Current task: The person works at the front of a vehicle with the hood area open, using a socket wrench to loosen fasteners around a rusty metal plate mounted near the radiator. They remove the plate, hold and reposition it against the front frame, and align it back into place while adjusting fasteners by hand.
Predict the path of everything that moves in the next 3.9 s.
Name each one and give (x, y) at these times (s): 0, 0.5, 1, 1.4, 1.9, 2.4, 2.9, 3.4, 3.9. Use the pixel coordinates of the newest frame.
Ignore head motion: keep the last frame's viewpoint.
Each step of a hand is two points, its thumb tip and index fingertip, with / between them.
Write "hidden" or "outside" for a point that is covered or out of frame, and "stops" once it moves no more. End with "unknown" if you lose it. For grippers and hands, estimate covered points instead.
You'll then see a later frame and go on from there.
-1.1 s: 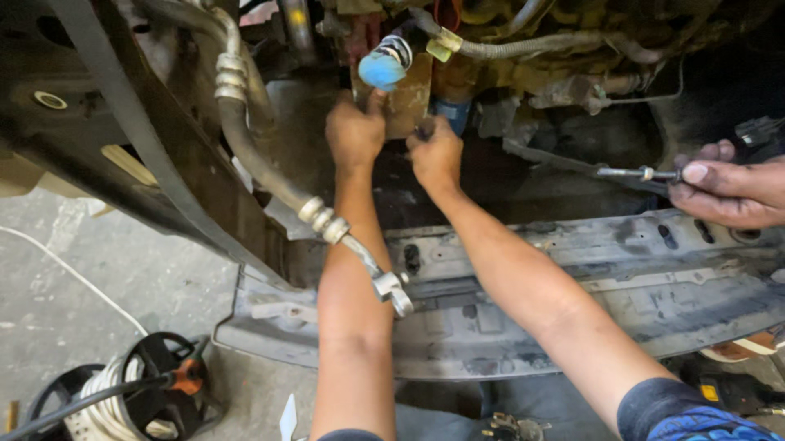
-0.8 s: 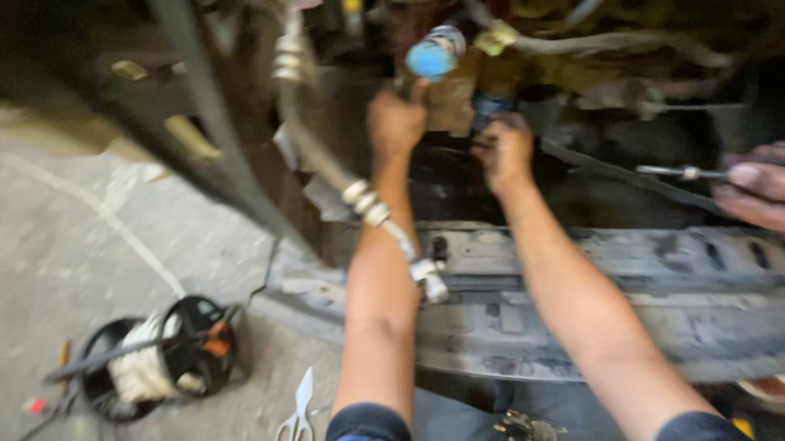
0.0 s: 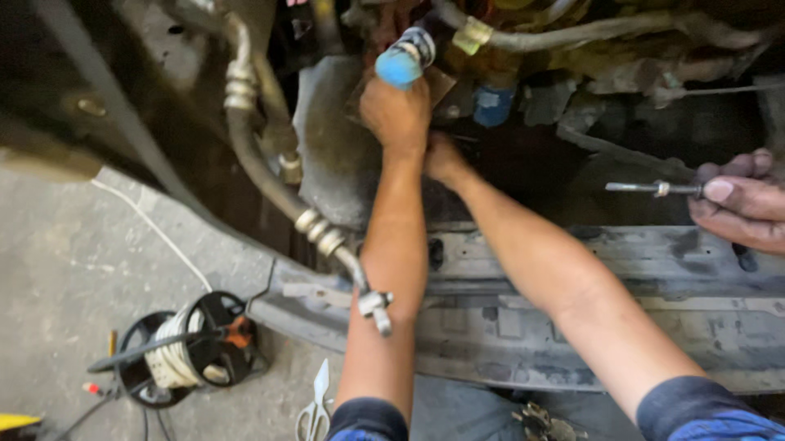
rusty metal plate: (434, 93) (445, 84) (444, 85) (439, 88) (430, 125) (513, 226) (539, 238) (518, 250) (517, 264)
left hand: (411, 65)/(399, 71) (418, 61)/(401, 69) (416, 54)/(396, 70) (382, 55)/(380, 61) (403, 68)/(397, 85) (432, 233)/(420, 234) (469, 334)/(453, 318) (454, 313)/(436, 309) (455, 217)/(457, 224)
right hand: (403, 147)/(404, 142) (422, 132)/(417, 122) (424, 130)/(423, 131) (422, 123)/(424, 128) (426, 170)/(431, 176) (547, 263)/(538, 263) (566, 278)/(556, 277) (559, 283)/(549, 281) (564, 277)/(557, 280)

